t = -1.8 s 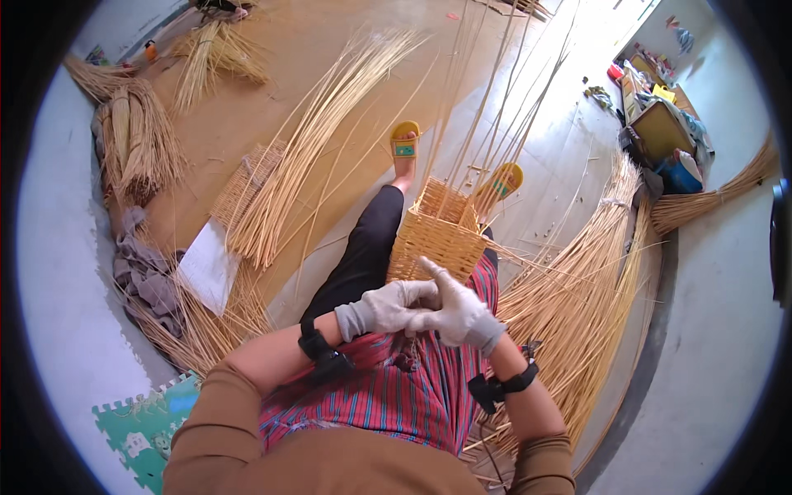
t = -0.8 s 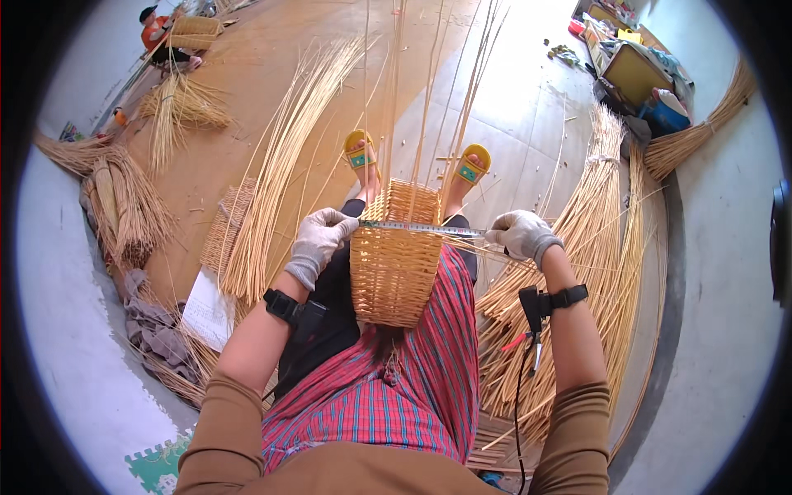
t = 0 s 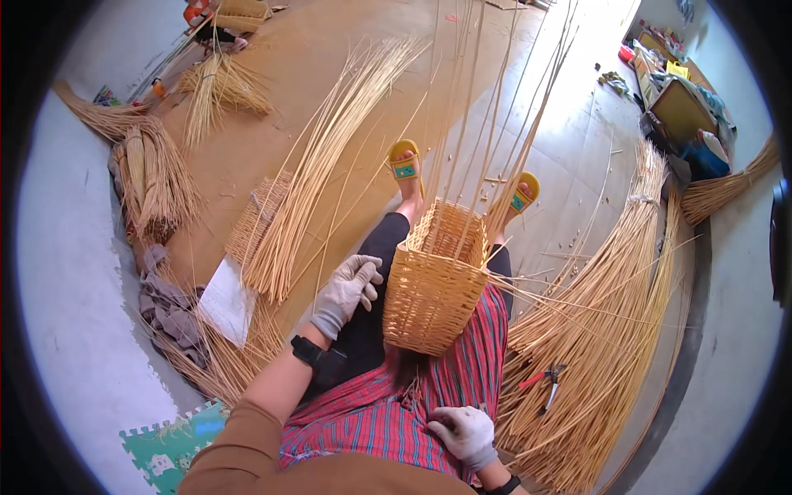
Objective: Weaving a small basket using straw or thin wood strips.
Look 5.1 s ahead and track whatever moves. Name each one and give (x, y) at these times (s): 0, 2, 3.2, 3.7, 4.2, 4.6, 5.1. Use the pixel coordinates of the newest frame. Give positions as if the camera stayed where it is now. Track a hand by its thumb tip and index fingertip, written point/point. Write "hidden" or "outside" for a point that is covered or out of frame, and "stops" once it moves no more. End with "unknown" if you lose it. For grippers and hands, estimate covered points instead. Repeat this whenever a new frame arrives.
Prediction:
left hand: (369, 264)/(377, 264) (379, 278)/(384, 275) (388, 310)/(387, 304) (373, 284)/(378, 285) (390, 288)/(394, 284) (393, 293)/(397, 290) (394, 302)/(395, 296)

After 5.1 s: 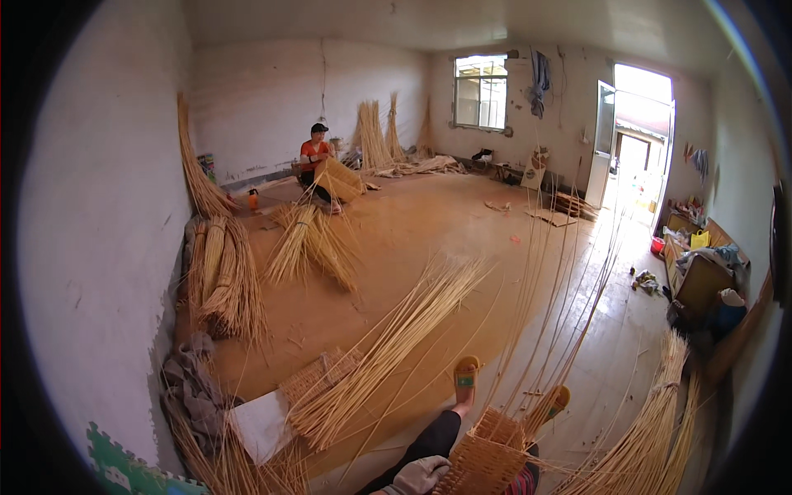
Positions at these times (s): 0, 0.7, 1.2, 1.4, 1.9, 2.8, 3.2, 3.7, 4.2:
woven straw basket: (486, 458) (512, 443) (480, 448) (481, 455) (498, 488) (506, 455) (507, 452) (508, 449) (513, 449)
left hand: (449, 467)/(450, 463) (504, 472)/(509, 456) (497, 456)/(496, 442) (470, 466)/(471, 452) outside/(457, 488) (436, 446)/(436, 429) (441, 439)/(435, 417) (445, 430)/(437, 422) (458, 420)/(452, 404)
right hand: outside outside outside outside (594, 474)/(587, 466) (542, 491)/(573, 475) outside/(527, 482) (435, 479)/(437, 466) (432, 459)/(438, 443)

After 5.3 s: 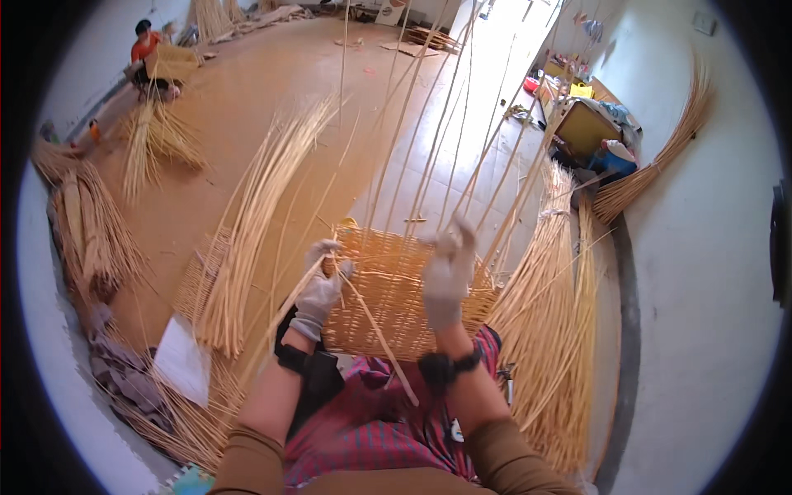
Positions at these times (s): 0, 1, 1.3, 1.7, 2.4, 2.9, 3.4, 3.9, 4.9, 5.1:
woven straw basket: (402, 292) (387, 296) (392, 294) (391, 295) (402, 296) stops
thin straw strand: hidden (510, 313) (495, 307) (356, 308) (436, 409) (330, 395) hidden hidden hidden hidden
thin straw strand: hidden hidden hidden hidden hidden hidden hidden hidden (210, 423) (211, 406)
left hand: (345, 263)/(333, 256) (428, 318)/(436, 286) (401, 290)/(403, 267) (396, 293)/(404, 269) (392, 299)/(406, 264) (311, 374)/(318, 370) (198, 405)/(204, 404) (292, 430)/(289, 426) (240, 427)/(232, 426) (229, 412)/(223, 411)
right hand: (427, 241)/(435, 219) (473, 305)/(472, 297) (449, 299)/(455, 291) (406, 302)/(399, 292) (400, 351)/(391, 343) (346, 409)/(334, 399) (302, 423)/(298, 418) (307, 410)/(305, 410) (301, 402)/(299, 403) (306, 396)/(303, 397)

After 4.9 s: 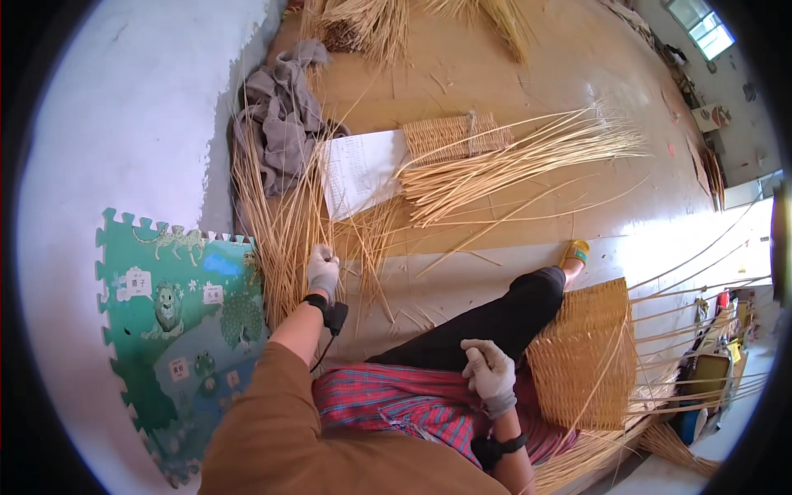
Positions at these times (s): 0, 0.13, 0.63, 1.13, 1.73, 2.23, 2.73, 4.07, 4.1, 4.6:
woven straw basket: (584, 356) (584, 356) (584, 356) (584, 348) (577, 340) (593, 350) (587, 340) (579, 362) (578, 360) (585, 345)
thin straw strand: (323, 229) (350, 226) (513, 402) (605, 450) (611, 454) (616, 457) (625, 405) hidden hidden (654, 419)
left hand: (344, 261)/(338, 251) (359, 247)/(354, 240) (498, 331)/(509, 335) (589, 382)/(590, 377) (585, 397)/(624, 389) (607, 413)/(629, 412) (614, 415)/(622, 413) (631, 348)/(641, 339) (631, 345)/(642, 337) (637, 363)/(647, 360)
right hand: (474, 351)/(466, 346) (482, 351)/(475, 345) (512, 393)/(523, 374) (604, 452)/(606, 447) (659, 394)/(679, 396) (602, 433)/(609, 424) (619, 407)/(615, 404) (676, 334)/(694, 325) (676, 337)/(693, 328) (638, 382)/(650, 369)

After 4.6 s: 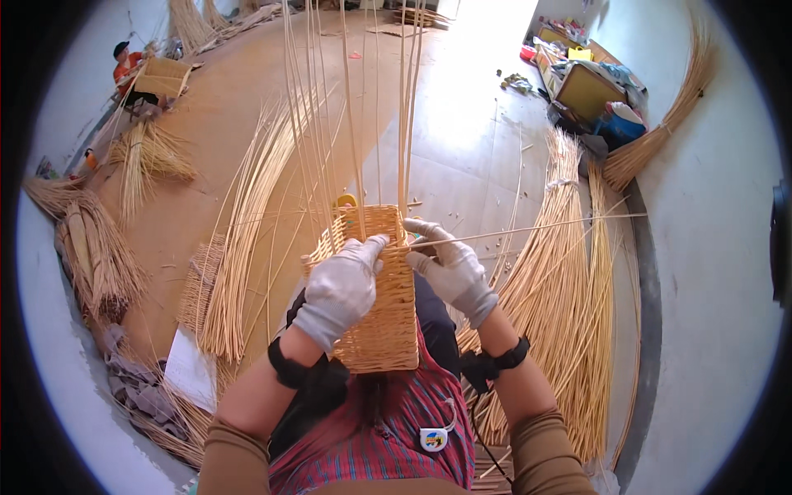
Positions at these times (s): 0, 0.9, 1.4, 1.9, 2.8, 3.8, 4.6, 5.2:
woven straw basket: (369, 291) (372, 285) (368, 285) (369, 283) (386, 293) (388, 299) (389, 307) (388, 277)
thin straw strand: (495, 234) (491, 246) (494, 221) (449, 157) (434, 182) (382, 231) hidden hidden
left hand: (368, 261)/(376, 243) (368, 265)/(396, 254) (389, 257)/(399, 252) (396, 264)/(404, 252) (405, 278)/(414, 255) (376, 276)/(389, 250) (362, 255)/(355, 230) (502, 367)/(511, 325)
right hand: (412, 256)/(410, 230) (411, 266)/(411, 251) (413, 249)/(414, 243) (421, 199)/(391, 192) (423, 277)/(435, 252) (421, 283)/(425, 252) (433, 290)/(447, 259) (479, 308)/(488, 295)

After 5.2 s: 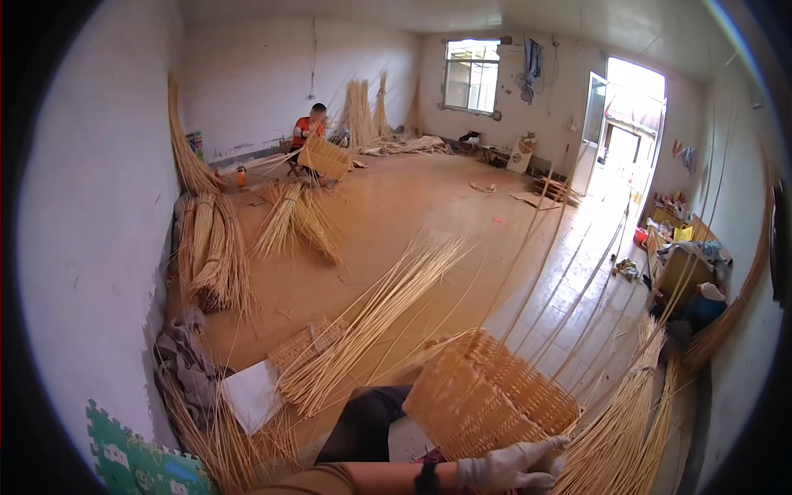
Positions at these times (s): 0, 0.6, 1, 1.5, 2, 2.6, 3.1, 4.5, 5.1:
woven straw basket: (489, 402) (471, 417) (476, 416) (483, 411) (489, 419) (489, 419) (490, 420) (478, 426) (459, 427)
left hand: (551, 472)/(567, 445) (426, 422)/(426, 410) (412, 408)/(406, 386) (438, 391)/(443, 361) (448, 402)/(444, 382) (459, 397)/(443, 382) (456, 395)/(439, 382) (440, 404)/(428, 391) (241, 449)/(242, 448)
right hand: (540, 450)/(551, 443) (530, 447)/(538, 440) (533, 457)/(541, 450) (501, 489)/(494, 487) (475, 412)/(482, 406) (490, 418)/(500, 415) (449, 415)/(451, 399) (455, 405)/(460, 414) (478, 420)/(485, 399)

